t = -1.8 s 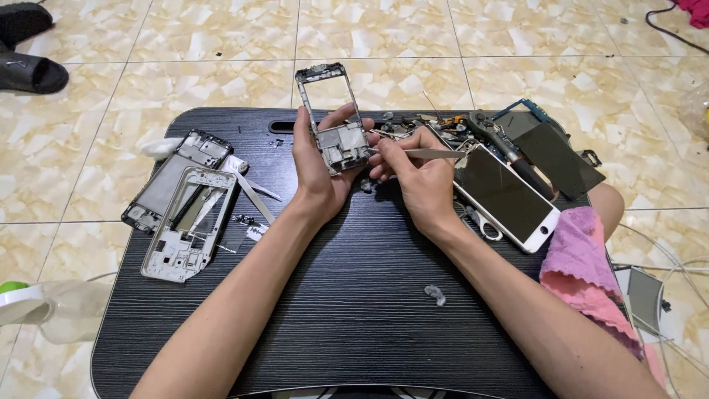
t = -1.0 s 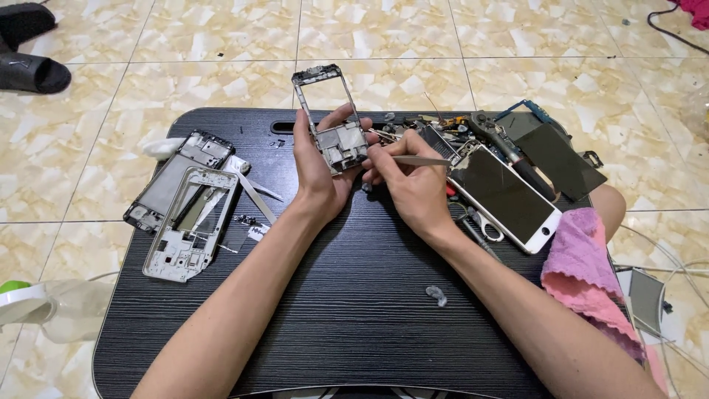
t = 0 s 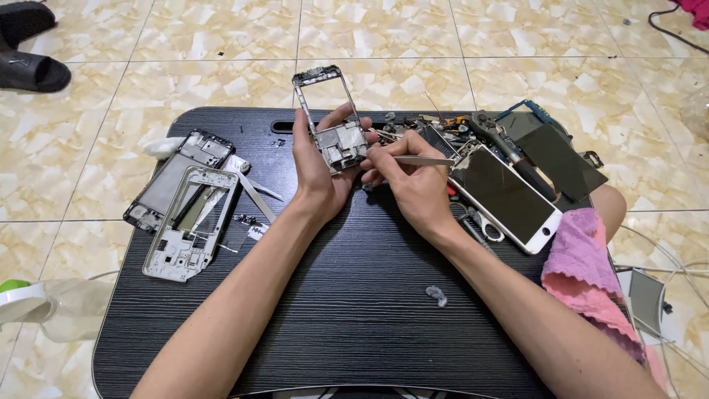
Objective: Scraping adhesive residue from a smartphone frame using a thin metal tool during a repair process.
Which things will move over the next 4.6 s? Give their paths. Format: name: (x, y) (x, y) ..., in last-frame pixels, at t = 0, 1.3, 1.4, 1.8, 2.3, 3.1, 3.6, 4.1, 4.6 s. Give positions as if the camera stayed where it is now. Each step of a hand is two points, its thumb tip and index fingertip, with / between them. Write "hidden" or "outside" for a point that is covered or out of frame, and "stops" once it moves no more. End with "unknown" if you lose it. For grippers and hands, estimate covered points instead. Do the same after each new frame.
thin flat metal scraping tool: (410, 161) (398, 161) (396, 162) (383, 172) (395, 169) (373, 186) (378, 183) (377, 184) (387, 177)
right hand: (371, 149)/(379, 160) (363, 154)/(368, 159) (362, 153)/(365, 159) (349, 168)/(351, 172) (358, 160)/(361, 161) (346, 167)/(350, 173) (350, 165)/(350, 168) (348, 166)/(344, 170) (358, 158)/(351, 168)

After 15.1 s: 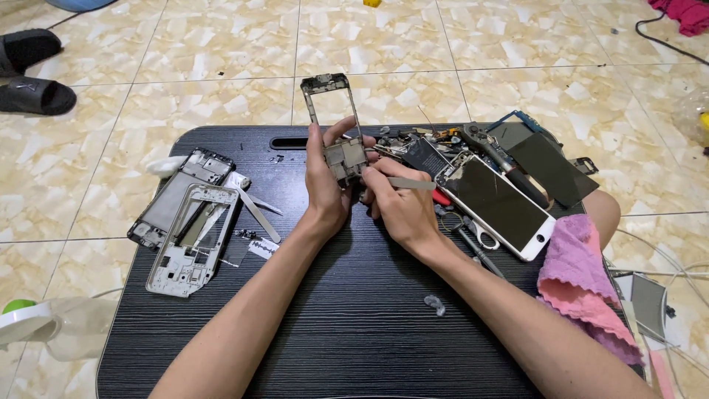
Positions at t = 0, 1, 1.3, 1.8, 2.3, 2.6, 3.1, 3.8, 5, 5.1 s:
bare smartphone frame with metal plate: (335, 131) (335, 132) (336, 133) (339, 130) (336, 129) (333, 128) (334, 127) (341, 126) (356, 130) (356, 130)
thin flat metal scraping tool: (399, 183) (402, 182) (399, 184) (402, 182) (399, 181) (401, 181) (401, 181) (402, 181) (406, 169) (405, 168)
left hand: (307, 125)/(353, 117) (308, 125)/(355, 118) (309, 126)/(356, 119) (310, 124)/(358, 117) (308, 125)/(354, 117) (305, 125)/(353, 115) (302, 122)/(353, 113) (308, 121)/(357, 113) (330, 124)/(378, 125) (332, 123)/(378, 126)
right hand: (364, 172)/(359, 196) (368, 172)/(359, 193) (365, 173)/(359, 198) (368, 171)/(359, 192) (367, 173)/(358, 196) (366, 172)/(358, 192) (368, 171)/(357, 186) (366, 170)/(357, 189) (373, 149)/(362, 150) (371, 150)/(361, 150)

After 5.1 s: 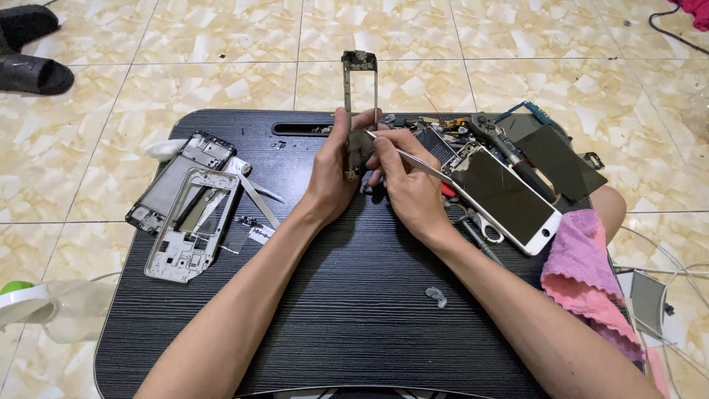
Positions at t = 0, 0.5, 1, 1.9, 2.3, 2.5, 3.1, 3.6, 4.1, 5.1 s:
bare smartphone frame with metal plate: (360, 116) (352, 116) (355, 123) (344, 136) stops
thin flat metal scraping tool: (410, 156) (399, 162) (394, 166) (391, 171) (394, 170) (396, 169) (397, 168) (398, 174) (392, 179) (391, 187)
left hand: (336, 108)/(382, 113) (313, 101)/(376, 110) (309, 103)/(375, 108) (294, 102)/(374, 114) (292, 101)/(372, 115) (293, 101)/(374, 115) (292, 101)/(376, 115) (294, 105)/(377, 116) stops
right hand: (375, 137)/(365, 137) (367, 146)/(357, 147) (362, 149)/(355, 143) (356, 157)/(349, 158) (360, 155)/(350, 161) (362, 152)/(351, 160) (362, 154)/(351, 158) (365, 152)/(352, 162) (356, 159)/(343, 166) (355, 163)/(345, 171)

